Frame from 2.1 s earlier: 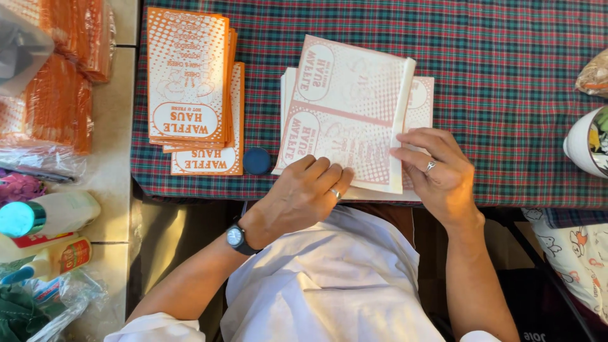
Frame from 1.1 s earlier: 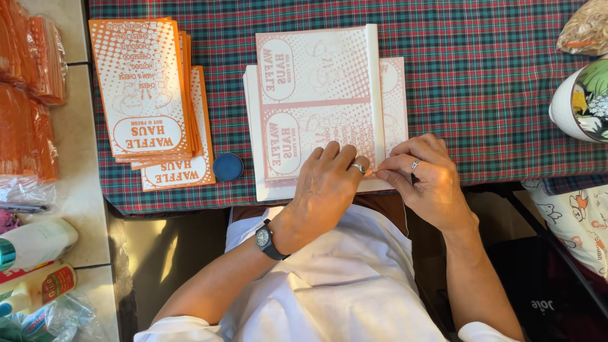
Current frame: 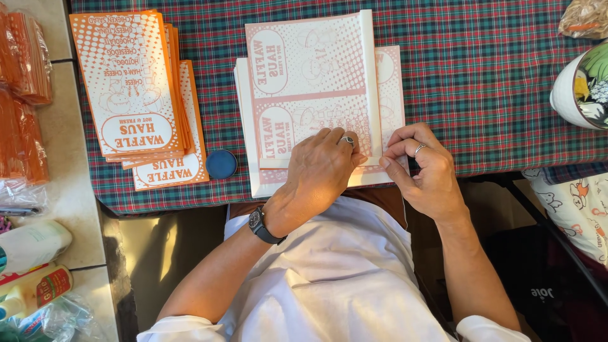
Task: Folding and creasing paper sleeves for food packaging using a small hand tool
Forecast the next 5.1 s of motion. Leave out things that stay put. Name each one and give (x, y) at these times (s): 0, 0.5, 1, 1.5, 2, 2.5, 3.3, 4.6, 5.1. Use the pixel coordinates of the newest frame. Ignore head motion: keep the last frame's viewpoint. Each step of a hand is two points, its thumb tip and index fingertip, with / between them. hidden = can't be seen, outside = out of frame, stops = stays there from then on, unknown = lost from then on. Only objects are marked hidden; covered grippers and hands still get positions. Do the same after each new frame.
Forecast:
small round blue and yellow jar: (221, 163) (221, 163) (221, 163) (221, 163) (221, 163) (221, 163) (221, 163) (269, 162) (246, 173)
left hand: (360, 155)/(348, 158) (360, 155)/(348, 157) (359, 156)/(349, 158) (357, 162)/(348, 155) (289, 168)/(274, 171) (285, 165)/(270, 173) (257, 166)/(262, 167) (287, 180)/(282, 155) (259, 175)/(250, 160)
right hand: (382, 158)/(385, 160) (382, 158)/(386, 160) (379, 156)/(395, 152) (389, 176)/(378, 180) (350, 194)/(342, 170) (347, 189)/(339, 170) (346, 189)/(338, 168) (345, 184)/(335, 171) (348, 186)/(336, 174)

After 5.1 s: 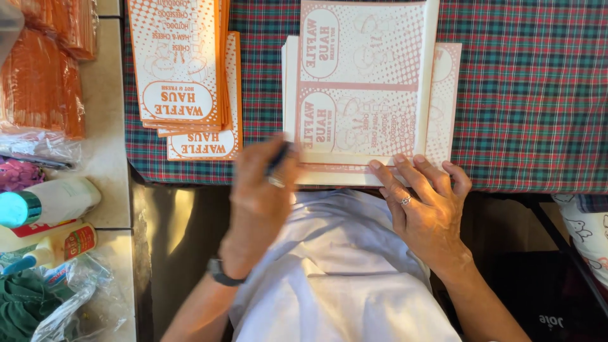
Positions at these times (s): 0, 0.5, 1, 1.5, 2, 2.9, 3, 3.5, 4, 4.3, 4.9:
orange and white Waffle Haus paper sleeve: (364, 86) (364, 86) (363, 86) (361, 87) (363, 86) (363, 85) (362, 86) (362, 85) (361, 85) (348, 101) (339, 106)
small round blue and yellow jar: (279, 156) (259, 145) (251, 148) (358, 162) (340, 156) (283, 148) (280, 144) (379, 168) (425, 168) (480, 156) (452, 27)
left hand: (295, 160)/(289, 143) (286, 153)/(276, 131) (278, 152)/(270, 134) (361, 175)/(358, 165) (347, 164)/(339, 164) (296, 154)/(294, 144) (295, 152)/(290, 139) (375, 187)/(363, 158) (373, 182)/(363, 158) (361, 192)/(343, 170) (388, 181)/(389, 186)
right hand: (385, 183)/(374, 170) (409, 191)/(404, 159) (426, 190)/(405, 156) (425, 188)/(404, 156) (425, 189)/(402, 159) (425, 186)/(402, 158) (420, 182)/(402, 157) (363, 178)/(379, 159) (413, 169)/(428, 161) (463, 152)/(478, 146) (423, 30)/(456, 14)

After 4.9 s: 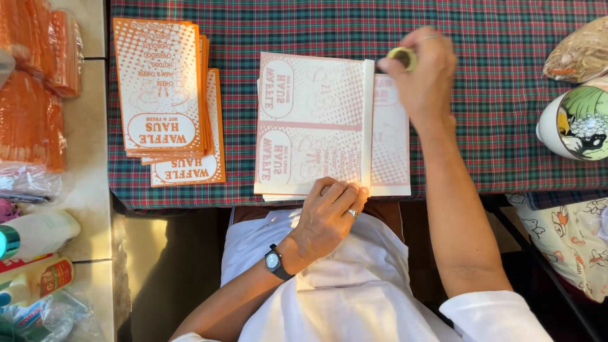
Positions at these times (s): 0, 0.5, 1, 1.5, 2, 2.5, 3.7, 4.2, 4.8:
orange and white Waffle Haus paper sleeve: (314, 126) (319, 149) (313, 162) (317, 186) (322, 191) (315, 200) (323, 203) (363, 98) (346, 131)
small round blue and yellow jar: (402, 60) (437, 84) stops
left hand: (362, 189)/(363, 193) (363, 210)/(368, 207) (384, 222)/(375, 222) (344, 158)/(343, 151) (343, 163)/(340, 156) (321, 156)/(318, 156) (332, 173)/(330, 177) (342, 169)/(343, 170) (326, 188)/(323, 189)
right hand: (379, 63)/(404, 50) (390, 138)/(384, 146) (372, 152)/(371, 134) (371, 185)/(356, 175) (358, 195)/(359, 167) (363, 213)/(368, 210) (369, 204)/(378, 189) (400, 162)/(396, 173) (370, 184)/(363, 185)

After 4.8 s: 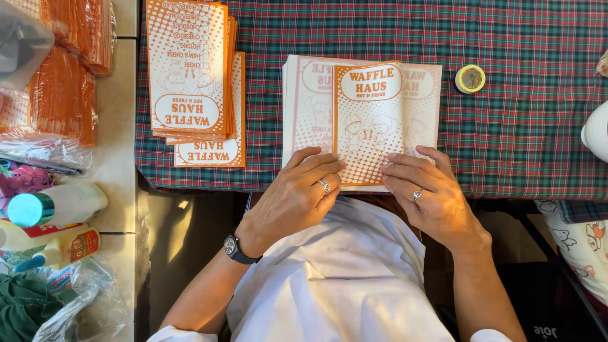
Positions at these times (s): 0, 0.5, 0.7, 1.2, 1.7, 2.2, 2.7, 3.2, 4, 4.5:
small round blue and yellow jar: (470, 79) (470, 79) (470, 79) (469, 80) (360, 176) (374, 179) (399, 163) (394, 85) (383, 178) (397, 134)
left hand: (344, 181)/(340, 182) (344, 182)/(345, 180) (339, 176)/(348, 175) (337, 176)/(352, 162) (339, 175)/(354, 157) (337, 177)/(354, 162) (333, 178)/(365, 175) (334, 175)/(349, 147) (334, 174)/(349, 144) (337, 177)/(348, 175)
right hand: (390, 180)/(383, 181) (386, 182)/(381, 185) (386, 183)/(382, 186) (456, 82)/(473, 73) (357, 187)/(355, 170) (370, 186)/(370, 171) (390, 167)/(396, 154) (382, 88)/(387, 83) (374, 183)/(380, 173) (384, 139)/(396, 132)

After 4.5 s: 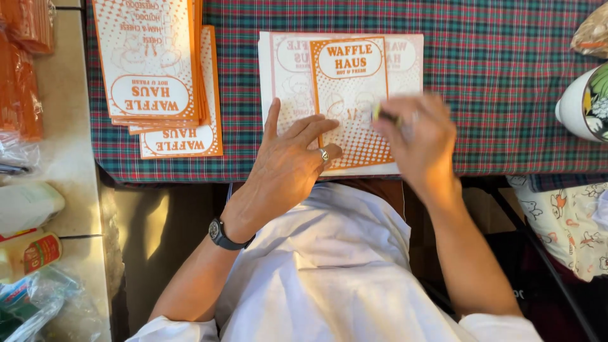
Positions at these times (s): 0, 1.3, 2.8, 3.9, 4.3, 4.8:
orange and white Waffle Haus paper sleeve: (352, 104) (329, 157) (149, 60) stops
small round blue and yellow jar: (384, 115) (469, 118) stops
stack of pale printed paper sheets: (291, 87) (291, 87) (346, 105) stops
left hand: (323, 162)/(334, 160) (326, 181)/(332, 172) (294, 181)/(266, 125) (299, 180)/(272, 132) (296, 179)/(266, 141) (297, 174)/(276, 153)
right hand: (370, 120)/(383, 112) (455, 118)/(469, 111) (361, 95)/(385, 17) (400, 178)/(419, 147) (401, 176)/(421, 149) (399, 172)/(416, 156)

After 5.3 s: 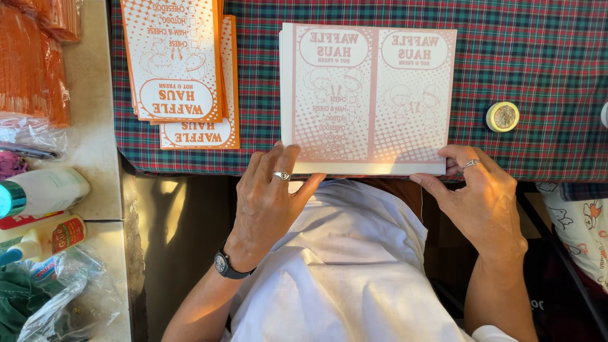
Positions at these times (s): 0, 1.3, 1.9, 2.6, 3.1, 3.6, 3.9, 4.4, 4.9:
left hand: (323, 170)/(293, 150) (327, 176)/(281, 133) (323, 169)/(291, 142) (322, 171)/(302, 157) (319, 172)/(301, 157) (320, 172)/(288, 180) (319, 172)/(303, 166) stops
right hand: (416, 175)/(443, 152) (391, 74)/(418, 13) (421, 177)/(445, 148) (420, 174)/(446, 154) (422, 176)/(445, 156) (390, 173)/(405, 154) (359, 173)/(365, 160) (361, 170)/(367, 160) (361, 168)/(365, 159)

